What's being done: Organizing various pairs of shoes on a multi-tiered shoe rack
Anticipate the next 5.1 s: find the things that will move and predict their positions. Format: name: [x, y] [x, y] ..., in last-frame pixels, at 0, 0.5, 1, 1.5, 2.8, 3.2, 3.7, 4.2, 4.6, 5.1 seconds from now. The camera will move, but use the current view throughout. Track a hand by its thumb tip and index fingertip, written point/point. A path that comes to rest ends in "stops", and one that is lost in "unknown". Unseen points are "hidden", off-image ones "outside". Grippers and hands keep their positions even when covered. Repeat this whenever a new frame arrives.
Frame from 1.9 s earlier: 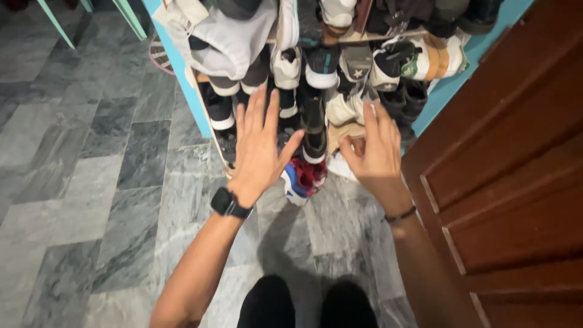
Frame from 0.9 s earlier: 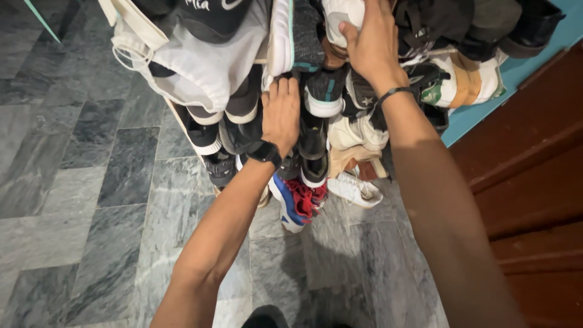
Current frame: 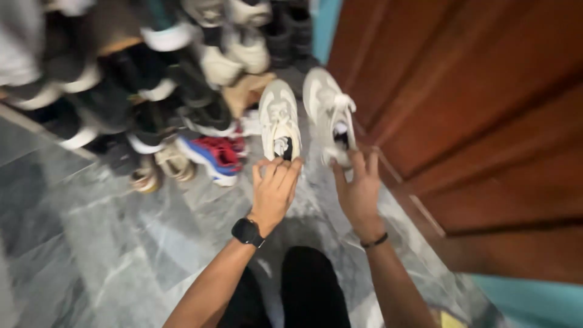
off-white sneaker: [280, 120] [380, 166] [363, 194] [352, 183] [311, 275] stops
off-white sneaker: [330, 114] [391, 178] [372, 210] [372, 201] [361, 225] stops
dark running shoe with teal logo: hidden hidden hidden hidden [52, 17] [56, 12] [47, 83] [130, 196] [216, 211] [383, 212]
dark running shoe with teal logo: [164, 23] [164, 23] [164, 23] [164, 23] [145, 101] [152, 103] [148, 140] [177, 194] [254, 210] [414, 227]
left hand: [296, 176]/[300, 158] [371, 204]/[381, 196] [364, 234]/[367, 230] [353, 220]/[352, 211] [141, 56]/[135, 30] [146, 66]/[141, 56] [135, 135]/[137, 120] [190, 235]/[183, 223] [253, 250]/[244, 243] [372, 256]/[368, 249]
right hand: [335, 163]/[349, 151] [388, 212]/[397, 203] [373, 236]/[380, 230] [364, 224]/[380, 216] [159, 83]/[142, 43] [166, 92]/[150, 56] [176, 137]/[171, 124] [208, 219]/[208, 211] [260, 239]/[265, 236] [381, 258]/[385, 256]

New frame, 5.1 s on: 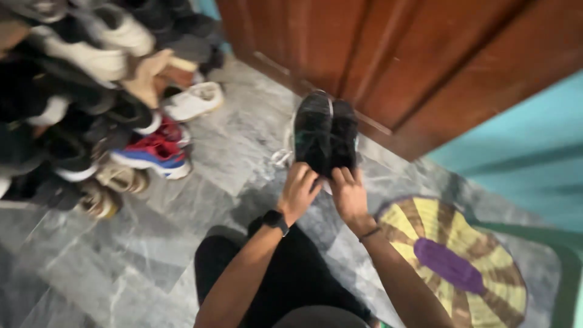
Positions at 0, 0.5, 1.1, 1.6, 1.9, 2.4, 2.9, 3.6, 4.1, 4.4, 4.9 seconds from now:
dark running shoe with teal logo: [312, 132] [365, 188] [342, 213] hidden hidden hidden hidden hidden hidden hidden hidden
dark running shoe with teal logo: [343, 137] [387, 199] [373, 209] hidden hidden hidden hidden hidden hidden hidden hidden
black Converse high-top: outside outside outside outside outside outside outside outside outside outside [32, 114]
black Converse high-top: outside outside outside outside outside [86, 26] [81, 28] [47, 29] [37, 29] [27, 31] [127, 87]
left hand: [321, 181]/[315, 176] [362, 228]/[364, 222] [342, 232]/[336, 224] [82, 80]/[105, 93] [55, 61]/[99, 72] [70, 72]/[92, 66] [77, 64]/[82, 72] [74, 74]/[82, 76] [75, 72]/[77, 86] [81, 84]/[77, 99] [154, 133]/[121, 138]
right hand: [330, 180]/[333, 177] [371, 233]/[376, 225] [360, 234]/[369, 227] [202, 105]/[205, 78] [114, 63]/[125, 21] [102, 50]/[134, 28] [120, 36]/[130, 35] [120, 58]/[120, 54] [126, 61]/[119, 45] [130, 67]/[121, 48] [187, 112]/[188, 105]

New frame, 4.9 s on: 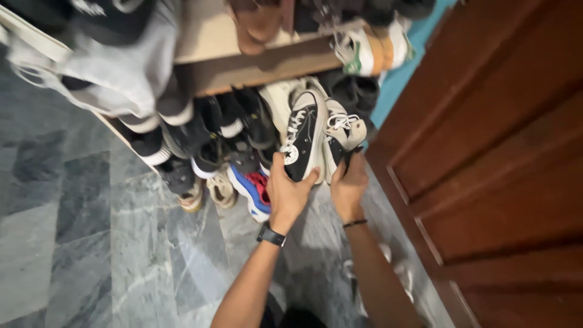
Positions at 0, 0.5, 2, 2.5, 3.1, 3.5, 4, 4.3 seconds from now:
black Converse high-top: [303, 137] [341, 183] [306, 271] stops
black Converse high-top: [343, 135] [370, 199] [331, 282] stops
brown sandal: [230, 32] [230, 32] [230, 32] [215, 32] [186, 79] [124, 225] outside outside
brown sandal: [251, 22] [251, 22] [251, 22] [245, 23] [232, 66] [170, 200] [150, 327] outside
left hand: [318, 168]/[290, 158] [339, 216]/[326, 199] [256, 148]/[251, 147] [235, 47]/[249, 66] [205, 98]/[218, 108] [167, 235]/[182, 235] outside outside
right hand: [341, 160]/[346, 155] [368, 218]/[373, 213] [295, 151]/[298, 152] [248, 23]/[254, 54] [253, 92]/[246, 90] [214, 215]/[214, 197] [187, 325]/[182, 320] outside

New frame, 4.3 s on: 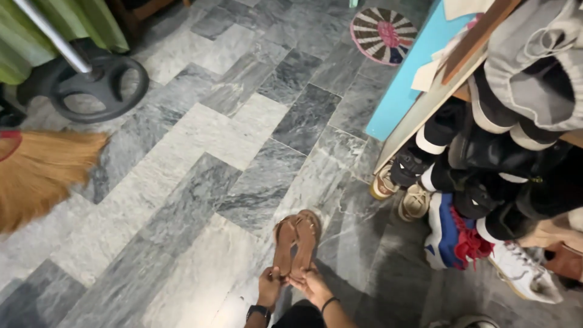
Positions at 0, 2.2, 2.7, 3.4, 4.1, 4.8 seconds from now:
brown sandal: [284, 244] [285, 223] stops
brown sandal: [305, 241] [299, 229] stops
black Nike shoe marked Mia: hidden hidden [515, 41] [328, 139] [302, 155] [302, 162]
black Nike shoe marked Mia: hidden [573, 19] [582, 77] [369, 145] [328, 162] [327, 168]
left hand: [277, 265]/[283, 267] outside [528, 109]/[572, 77] [334, 202]/[333, 193] [296, 189]/[300, 183] [303, 188]/[304, 182]
right hand: [300, 268]/[298, 261] outside [561, 126]/outside [351, 201]/[357, 194] [313, 186]/[315, 183] [318, 197]/[317, 190]

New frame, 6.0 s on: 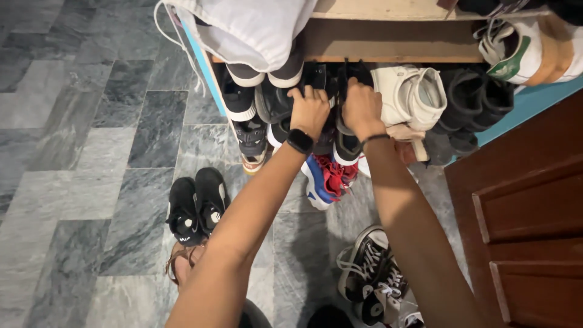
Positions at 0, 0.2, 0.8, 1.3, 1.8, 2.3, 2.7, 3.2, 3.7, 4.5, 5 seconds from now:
black ankle boot: [281, 100] [283, 102] [298, 102] [292, 119] [260, 178] [163, 252] [61, 283] [69, 274] [62, 274] [71, 280] [71, 280]
black ankle boot: [352, 87] [354, 90] [357, 109] [360, 134] [338, 177] [211, 236] [108, 251] [113, 246] [102, 250] [110, 254] [110, 254]
black sneaker with white sole: [239, 98] [239, 98] [239, 98] [239, 98] [239, 98] [239, 98] [239, 98] [239, 98] [239, 98] [239, 98] [235, 123]
black sneaker with white sole: [315, 77] [315, 77] [315, 77] [315, 77] [315, 77] [315, 77] [315, 77] [315, 77] [315, 77] [315, 77] [220, 227]
left hand: [320, 103]/[317, 93] [317, 108]/[313, 104] [312, 118]/[312, 111] [296, 165]/[303, 149] [257, 231]/[265, 215] [169, 313]/[173, 295] [75, 327]/[76, 313] [83, 311]/[87, 302] [82, 307]/[75, 301] [197, 179]/[197, 158] [221, 159]/[222, 153]
right hand: [350, 104]/[353, 90] [355, 103]/[353, 93] [368, 110]/[364, 102] [372, 135]/[378, 131] [344, 198]/[350, 199] [192, 295]/[189, 290] [91, 300]/[85, 295] [98, 289]/[93, 285] [91, 296]/[79, 283] [266, 235]/[261, 221] [265, 230]/[264, 228]

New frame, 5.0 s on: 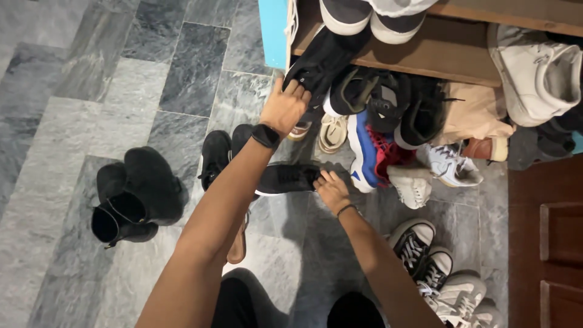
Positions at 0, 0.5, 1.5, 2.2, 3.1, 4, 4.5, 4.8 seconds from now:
black sneaker with white sole: [323, 62] [322, 75] outside outside outside hidden hidden hidden
black sneaker with white sole: [291, 179] [308, 186] [113, 292] [134, 324] outside hidden hidden hidden
left hand: [300, 103]/[301, 96] [291, 131]/[295, 122] outside outside [195, 278]/[178, 262] [570, 108]/outside outside outside
right hand: [320, 187]/[318, 185] [326, 211]/[328, 207] [148, 325]/[162, 317] outside [204, 270]/[198, 257] outside outside outside

